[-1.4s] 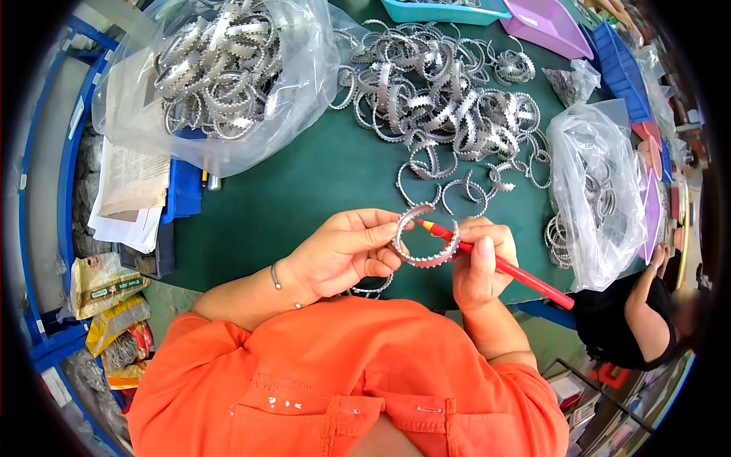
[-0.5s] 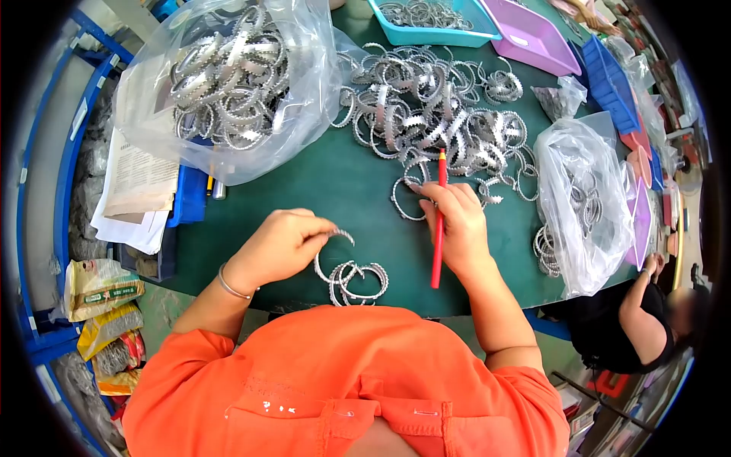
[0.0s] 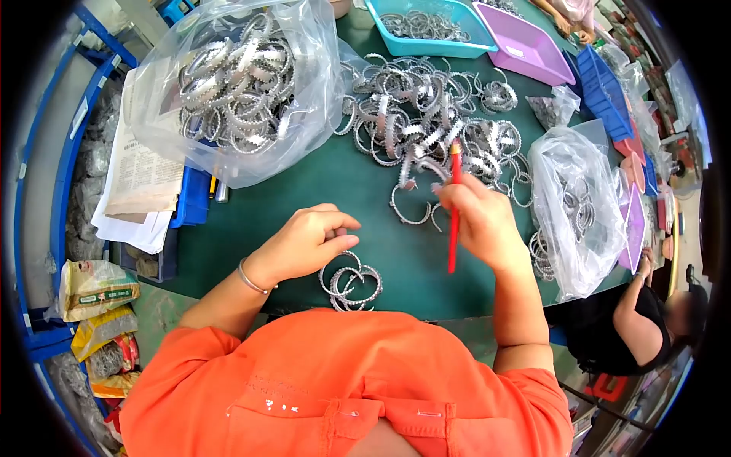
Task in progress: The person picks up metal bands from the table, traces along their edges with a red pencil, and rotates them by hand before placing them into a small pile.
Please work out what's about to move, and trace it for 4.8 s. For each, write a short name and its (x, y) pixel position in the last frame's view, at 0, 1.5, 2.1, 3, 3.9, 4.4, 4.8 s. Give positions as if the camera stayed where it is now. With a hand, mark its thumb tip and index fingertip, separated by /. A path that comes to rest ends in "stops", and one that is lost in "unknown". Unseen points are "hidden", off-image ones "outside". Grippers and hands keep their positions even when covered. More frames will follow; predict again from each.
red pencil: (455, 208) (448, 253) (457, 248) (457, 246) (461, 247) (463, 252) (460, 255)
serrated metal band: (425, 176) (391, 235) (397, 227) (403, 213) (393, 224) stops
left hand: (352, 240)/(355, 228) (373, 224)/(380, 210) (357, 210)/(378, 210) (366, 219)/(375, 192) (357, 213)/(378, 205) stops
right hand: (461, 207)/(447, 199) (413, 237)/(431, 229) (430, 227)/(439, 225) (422, 230)/(441, 224) (429, 227)/(440, 225) (428, 234)/(450, 228) (430, 235)/(448, 230)

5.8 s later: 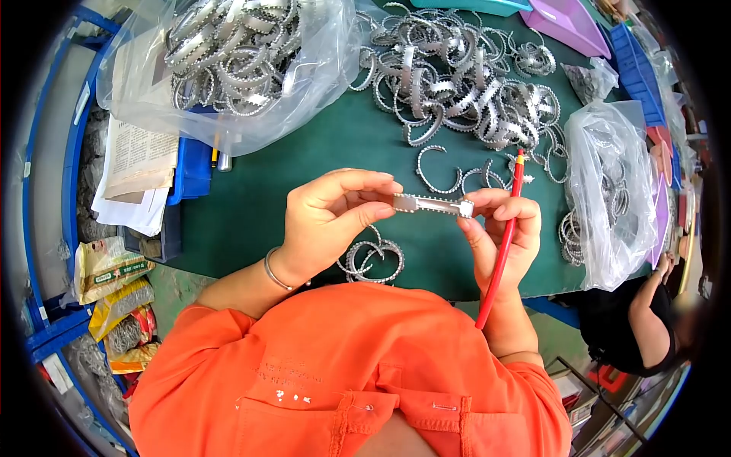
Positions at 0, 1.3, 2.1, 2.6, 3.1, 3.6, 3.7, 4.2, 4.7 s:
red pencil: (506, 239) (503, 232) (488, 198) (489, 217) (480, 224) (493, 224) (493, 224) (488, 233) (503, 239)
serrated metal band: (433, 206) outside hidden hidden hidden hidden hidden hidden hidden
serrated metal band: (439, 169) (439, 169) (440, 178) (408, 194) (408, 210) (428, 198) (429, 197) (429, 201) (421, 196)
left hand: (384, 209)/(389, 182) (193, 17)/outside (308, 43)/(296, 11) (382, 187)/(385, 185) (388, 195)/(389, 199) (392, 209)/(404, 194) (391, 206)/(404, 193) (392, 208)/(403, 195) (387, 203)/(395, 197)
right hand: (461, 221)/(498, 211) (472, 199)/(488, 201) (452, 182)/(461, 171) (458, 191)/(468, 182) (450, 198)/(462, 187) (465, 192)/(481, 187) (467, 193)/(481, 188) (460, 211)/(485, 203) (485, 203)/(500, 198)

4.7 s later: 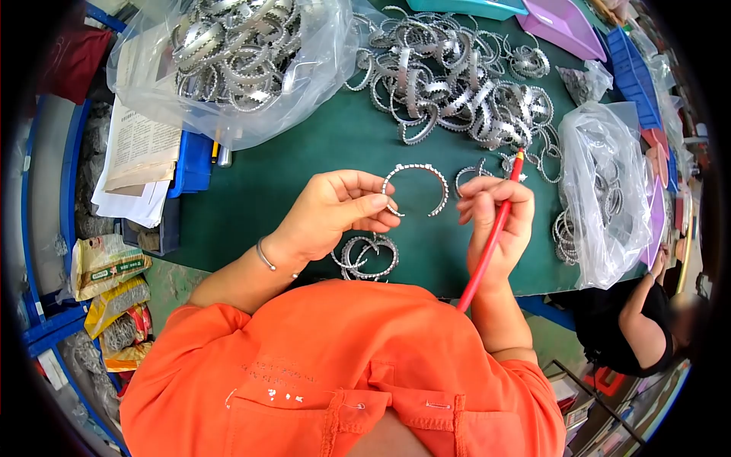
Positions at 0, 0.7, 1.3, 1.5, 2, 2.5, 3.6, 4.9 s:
red pencil: (495, 232) (487, 220) (483, 223) (478, 225) (476, 226) (481, 224) (493, 243) (480, 231)
serrated metal band: (415, 191) (421, 201) (417, 202) (414, 203) (415, 200) (411, 202) (410, 213) (407, 203)
left hand: (381, 197)/(390, 192) (382, 192)/(397, 186) (374, 186)/(394, 184) (380, 194)/(393, 182) (383, 201)/(394, 183) (374, 189)/(388, 186) (382, 201)/(392, 198) (382, 209)/(387, 177)
right hand: (476, 197)/(491, 192) (462, 196)/(471, 190) (457, 195)/(465, 192) (454, 198)/(464, 194) (451, 199)/(465, 195) (456, 194)/(462, 189) (472, 221)/(461, 208) (427, 228)/(451, 207)

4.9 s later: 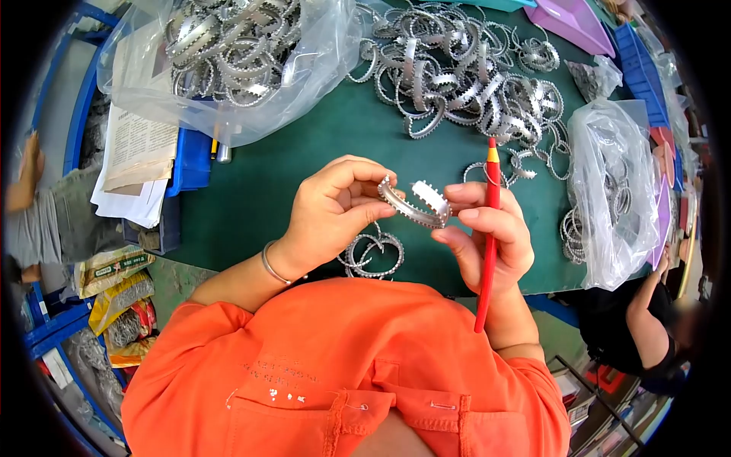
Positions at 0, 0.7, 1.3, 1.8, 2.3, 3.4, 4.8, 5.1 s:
red pencil: (491, 234) (498, 223) (499, 211) (626, 223) (517, 205) (494, 230) stops
serrated metal band: (415, 202) (434, 203) (445, 220) hidden hidden hidden hidden hidden
serrated metal band: (484, 181) (484, 181) (484, 181) (484, 181) (496, 176) (407, 203) (414, 201) (415, 204)
left hand: (387, 207)/(393, 175) (387, 213)/(392, 186) (402, 228)/(422, 214) (395, 212)/(407, 206) (391, 213)/(405, 209) (375, 186)/(386, 183) (370, 180)/(391, 174) (373, 186)/(392, 177)
right hand: (435, 229)/(461, 209) (455, 214)/(479, 187) (486, 200)/(457, 183) (635, 195)/(645, 192) (505, 181)/(527, 184) (462, 199)/(473, 194) (453, 195)/(471, 190) (452, 199)/(473, 192)

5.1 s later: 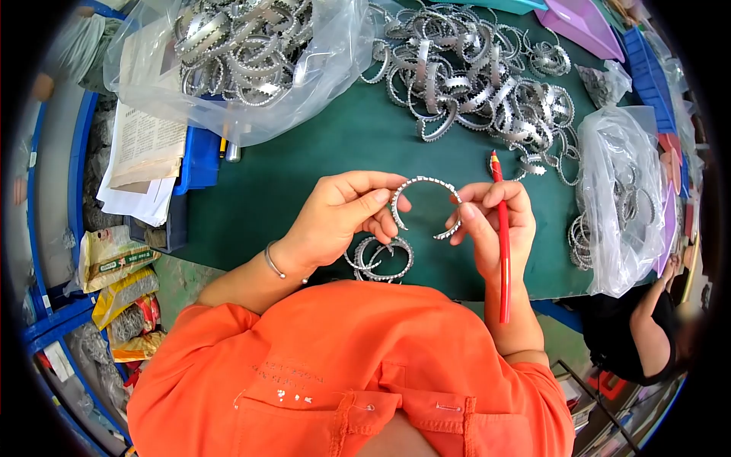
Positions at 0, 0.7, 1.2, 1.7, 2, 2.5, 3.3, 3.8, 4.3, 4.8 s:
red pencil: (504, 235) (476, 235) (512, 229) (512, 226) (511, 233) (505, 249) (516, 259) (517, 252) (488, 237) (494, 254)
serrated metal band: (426, 208) (419, 199) (433, 206) (440, 202) (440, 202) (434, 212) (429, 214) (433, 207) (446, 209) (451, 244)
left hand: (385, 189)/(404, 181) (397, 198)/(405, 167) (402, 211)/(415, 182) (392, 189)/(412, 180) (396, 198)/(414, 184) (392, 197)/(405, 186) (394, 217)/(391, 188) (394, 220)/(391, 189) (414, 223)/(412, 190) (430, 274)/(447, 186)
right hand: (465, 205)/(485, 198) (435, 206)/(460, 203) (474, 195)/(488, 191) (475, 188)/(486, 191) (476, 197)/(492, 197) (457, 228)/(485, 227) (459, 242)/(502, 235) (467, 228)/(505, 223) (443, 221)/(473, 196) (462, 217)/(474, 216)

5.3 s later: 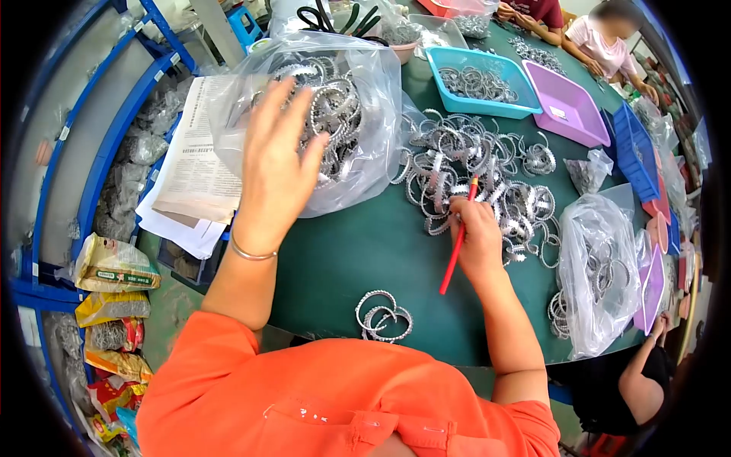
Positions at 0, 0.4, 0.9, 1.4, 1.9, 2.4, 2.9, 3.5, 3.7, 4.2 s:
red pencil: (459, 236) (469, 247) (453, 257) (490, 234) (496, 268) (485, 285) (474, 312) (478, 315) (476, 317) (461, 315)
serrated metal band: hidden hidden (441, 224) (467, 189) (465, 230) (436, 270) (425, 287) (434, 289) (435, 290) (419, 275)
left hand: (322, 136)/(307, 94) (307, 85)/(333, 75) (337, 92)/(351, 70) (314, 63)/(298, 54) (338, 82)/(332, 61) (419, 261)/(424, 259) (407, 273)/(414, 278) (406, 272)/(421, 280) (405, 274)/(422, 280) (409, 281)/(414, 287)
right hand: (457, 217)/(457, 207) (467, 230)/(469, 221) (451, 245)/(453, 242) (481, 206)/(495, 206) (485, 245)/(498, 245) (474, 250)/(481, 251) (461, 283)/(471, 282) (461, 287)/(477, 286) (461, 291)/(477, 287) (441, 295)/(460, 293)

